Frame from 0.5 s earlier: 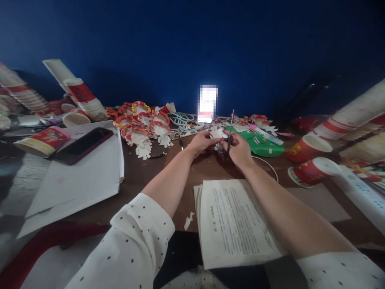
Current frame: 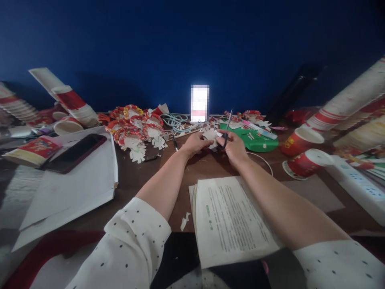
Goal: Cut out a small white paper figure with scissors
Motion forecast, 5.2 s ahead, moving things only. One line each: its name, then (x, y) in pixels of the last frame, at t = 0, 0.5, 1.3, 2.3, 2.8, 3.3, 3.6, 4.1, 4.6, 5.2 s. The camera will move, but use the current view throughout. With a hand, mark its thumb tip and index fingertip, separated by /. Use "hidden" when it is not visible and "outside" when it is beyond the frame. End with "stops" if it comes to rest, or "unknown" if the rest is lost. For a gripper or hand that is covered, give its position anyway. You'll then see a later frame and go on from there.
black-handled scissors: (227, 132) (226, 131) (234, 129) (229, 129) (228, 130) (227, 130) (227, 130) (233, 128) (229, 129) (229, 128)
small white paper figure: (211, 135) (212, 135) (219, 140) (214, 132) (213, 131) (210, 130) (212, 130) (216, 135) stops
left hand: (216, 143)/(212, 138) (216, 142)/(212, 139) (217, 141)/(212, 141) (215, 135)/(209, 138) (213, 135)/(207, 137) (214, 135)/(210, 134) (214, 135)/(210, 134) (216, 140)/(212, 140) (216, 134)/(209, 136) (213, 133)/(208, 134)
right hand: (214, 136)/(217, 132) (214, 137)/(217, 131) (221, 133)/(223, 127) (215, 135)/(219, 129) (215, 136)/(218, 129) (214, 135)/(217, 131) (214, 136)/(218, 131) (220, 133)/(223, 127) (216, 135)/(220, 127) (216, 135)/(218, 129)

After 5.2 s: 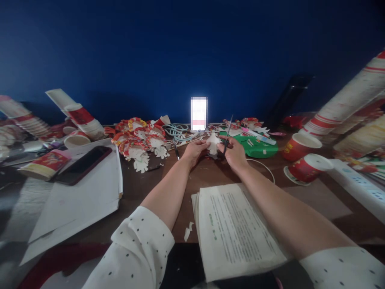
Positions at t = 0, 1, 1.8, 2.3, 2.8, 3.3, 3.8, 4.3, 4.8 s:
black-handled scissors: (227, 136) (225, 137) (229, 137) (229, 138) (226, 137) (222, 141) (212, 145) stops
small white paper figure: (214, 144) (213, 143) (215, 146) (215, 147) (209, 143) (210, 134) (200, 130) stops
left hand: (213, 142)/(208, 143) (214, 141)/(208, 143) (216, 145)/(213, 144) (216, 146)/(216, 138) (211, 140)/(206, 133) (214, 139)/(208, 143) (204, 133)/(199, 139) stops
right hand: (215, 143)/(218, 137) (213, 145)/(217, 139) (217, 142)/(221, 135) (217, 142)/(221, 135) (215, 144)/(217, 136) (210, 145)/(213, 142) (206, 149)/(205, 150) stops

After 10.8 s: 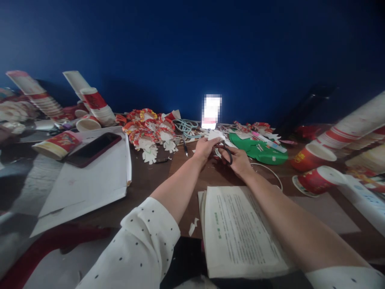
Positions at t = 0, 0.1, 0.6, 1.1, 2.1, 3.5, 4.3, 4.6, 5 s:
black-handled scissors: (224, 146) (224, 146) (224, 146) (226, 146) (240, 141) stops
small white paper figure: (215, 135) (215, 135) (215, 135) (215, 135) (224, 142) (228, 146) stops
right hand: (217, 147)/(215, 150) (218, 148)/(215, 150) (217, 148)/(215, 151) (218, 147)/(216, 147) (227, 145)/(230, 136) stops

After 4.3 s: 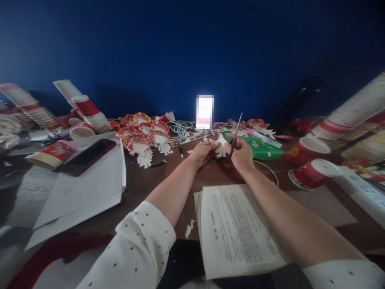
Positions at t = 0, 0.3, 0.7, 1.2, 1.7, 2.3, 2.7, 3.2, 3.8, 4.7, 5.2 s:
black-handled scissors: (235, 137) (234, 137) (234, 137) (233, 138) (233, 138) (232, 138) (232, 138) (229, 140) (225, 141) (226, 142) (228, 142)
small white paper figure: (223, 145) (222, 145) (222, 146) (222, 146) (222, 146) (221, 146) (221, 146) (217, 144) (209, 136) (209, 138) (206, 141)
left hand: (219, 143)/(218, 143) (220, 143)/(217, 143) (220, 142)/(217, 143) (219, 141)/(218, 142) (220, 142)/(217, 142) (220, 141)/(218, 141) (221, 142)/(217, 142) (218, 140)/(214, 139) (206, 138)/(207, 132) (206, 139)/(206, 134) (203, 141)/(203, 137)
right hand: (224, 144)/(225, 136) (223, 144)/(225, 136) (222, 144)/(224, 136) (222, 144)/(223, 137) (222, 144)/(224, 137) (221, 144)/(223, 138) (221, 144)/(223, 138) (218, 142)/(221, 138) (221, 146)/(224, 139) (227, 148)/(228, 145) (233, 148)/(233, 146)

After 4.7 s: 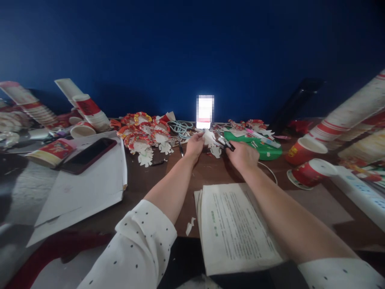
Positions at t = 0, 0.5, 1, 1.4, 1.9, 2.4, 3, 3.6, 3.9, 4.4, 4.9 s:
black-handled scissors: (226, 142) (228, 142) (228, 135) stops
small white paper figure: (209, 138) (207, 140) (214, 140) (217, 142) (208, 138) (207, 138) (208, 139) (221, 144) (222, 146) (221, 142) (221, 142)
white fringed paper cutout: (215, 151) (215, 151) (215, 151) (215, 151) (215, 151) (215, 152) (221, 150) (225, 148) (224, 150) (222, 147) (222, 146)
left hand: (206, 139)/(207, 134) (203, 140)/(203, 136) (211, 141)/(209, 137) (212, 142)/(213, 139) (202, 139)/(204, 135) (202, 139)/(203, 135) (202, 138)/(203, 134) (220, 144)/(219, 144) (222, 145)/(219, 144) (218, 142)/(216, 142) (219, 143)/(216, 143)
right hand: (227, 148)/(228, 145) (233, 148)/(232, 146) (217, 145)/(219, 137) (221, 146)/(221, 137) (214, 154)/(220, 144) (220, 157)/(218, 146) (225, 142)/(222, 136) (228, 140)/(228, 131) (228, 140)/(228, 131) (223, 142)/(224, 147) (224, 142)/(224, 146)

